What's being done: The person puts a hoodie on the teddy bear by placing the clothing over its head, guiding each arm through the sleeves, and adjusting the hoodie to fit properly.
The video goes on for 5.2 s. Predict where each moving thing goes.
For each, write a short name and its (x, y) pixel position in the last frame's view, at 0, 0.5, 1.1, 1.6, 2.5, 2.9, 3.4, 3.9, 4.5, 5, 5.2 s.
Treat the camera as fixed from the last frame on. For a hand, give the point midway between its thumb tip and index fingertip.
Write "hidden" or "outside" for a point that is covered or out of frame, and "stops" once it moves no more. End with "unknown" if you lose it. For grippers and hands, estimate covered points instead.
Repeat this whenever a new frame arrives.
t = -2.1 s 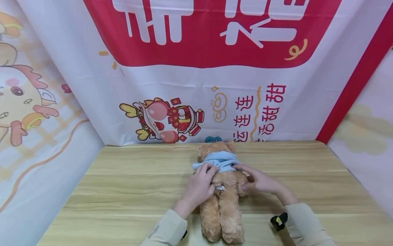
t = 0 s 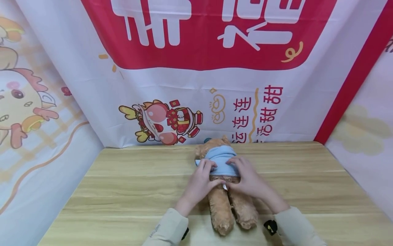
left hand: (217, 173) (213, 174) (212, 176) (210, 174) (209, 171) (212, 176) stops
right hand: (224, 173) (222, 170) (222, 171) (223, 170) (220, 166) (220, 163) (221, 165) (219, 173) (220, 177) (221, 184) (220, 184)

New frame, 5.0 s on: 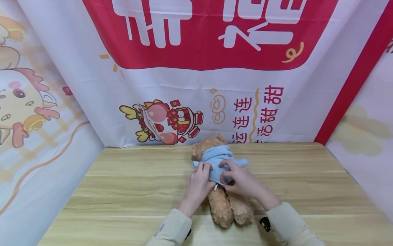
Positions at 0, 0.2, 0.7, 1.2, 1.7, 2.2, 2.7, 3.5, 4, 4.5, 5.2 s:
right hand: (221, 184) (221, 184) (218, 170) (217, 170) (218, 166) (219, 166) (218, 169) (220, 163) (222, 152) (220, 151) (226, 165)

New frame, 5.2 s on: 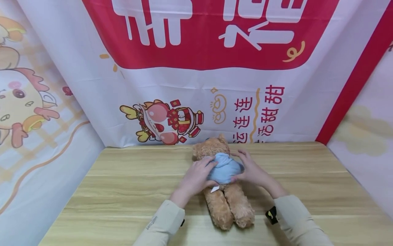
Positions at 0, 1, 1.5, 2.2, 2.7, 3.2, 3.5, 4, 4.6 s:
brown teddy bear: (223, 184) (222, 183) (222, 183) (235, 179) (231, 182) (226, 180) (222, 178) stops
light blue toy hoodie: (223, 168) (221, 166) (220, 165) (228, 163) (220, 165) (217, 161) (215, 159) (215, 157) (218, 155)
left hand: (216, 172) (215, 169) (213, 168) (219, 169) (215, 163) (212, 163) (206, 161) (206, 161) (206, 164)
right hand: (226, 165) (226, 166) (227, 165) (228, 162) (219, 162) (227, 163) (232, 168) (235, 167) (235, 157)

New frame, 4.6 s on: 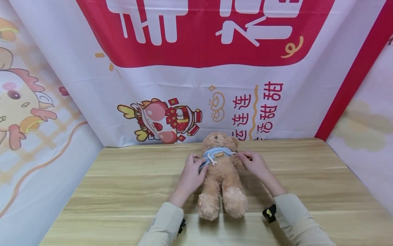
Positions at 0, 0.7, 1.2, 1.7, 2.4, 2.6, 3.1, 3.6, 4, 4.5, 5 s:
light blue toy hoodie: (217, 154) (218, 155) (217, 157) (218, 160) (218, 160) (215, 159) (215, 160) (217, 160) (218, 159) (218, 161) (220, 163)
left hand: (205, 162) (207, 165) (206, 166) (207, 167) (205, 170) (202, 170) (200, 170) (204, 171) (208, 169) (211, 171) (215, 169)
right hand: (234, 155) (228, 160) (226, 165) (227, 169) (228, 164) (226, 165) (224, 166) (230, 164) (227, 164) (224, 166) (230, 170)

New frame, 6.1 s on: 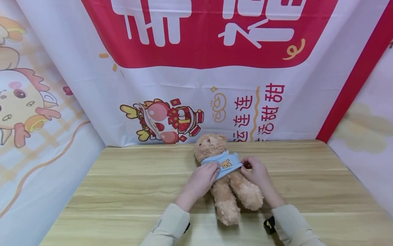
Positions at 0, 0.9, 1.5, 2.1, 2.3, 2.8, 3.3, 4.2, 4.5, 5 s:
brown teddy bear: (225, 178) (222, 180) (223, 180) (224, 182) (224, 183) (223, 183) (218, 182) stops
left hand: (217, 168) (221, 164) (223, 167) (227, 167) (226, 168) (225, 170) (224, 165) (226, 169) (222, 169) (219, 170)
right hand: (239, 165) (234, 173) (236, 156) (232, 163) (231, 163) (228, 165) (226, 164) (236, 166) (238, 165) (237, 161)

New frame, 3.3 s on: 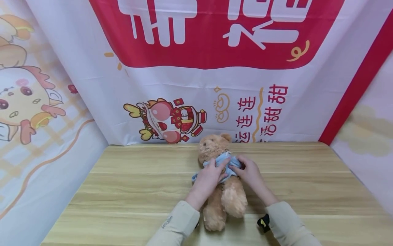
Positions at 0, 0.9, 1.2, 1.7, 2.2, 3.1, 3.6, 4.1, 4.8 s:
brown teddy bear: (220, 182) (223, 182) (223, 182) (223, 182) (223, 182) (224, 181) (224, 181) (226, 181) (229, 181)
right hand: (228, 164) (238, 167) (240, 166) (240, 161) (239, 167) (242, 162) (247, 162) unknown

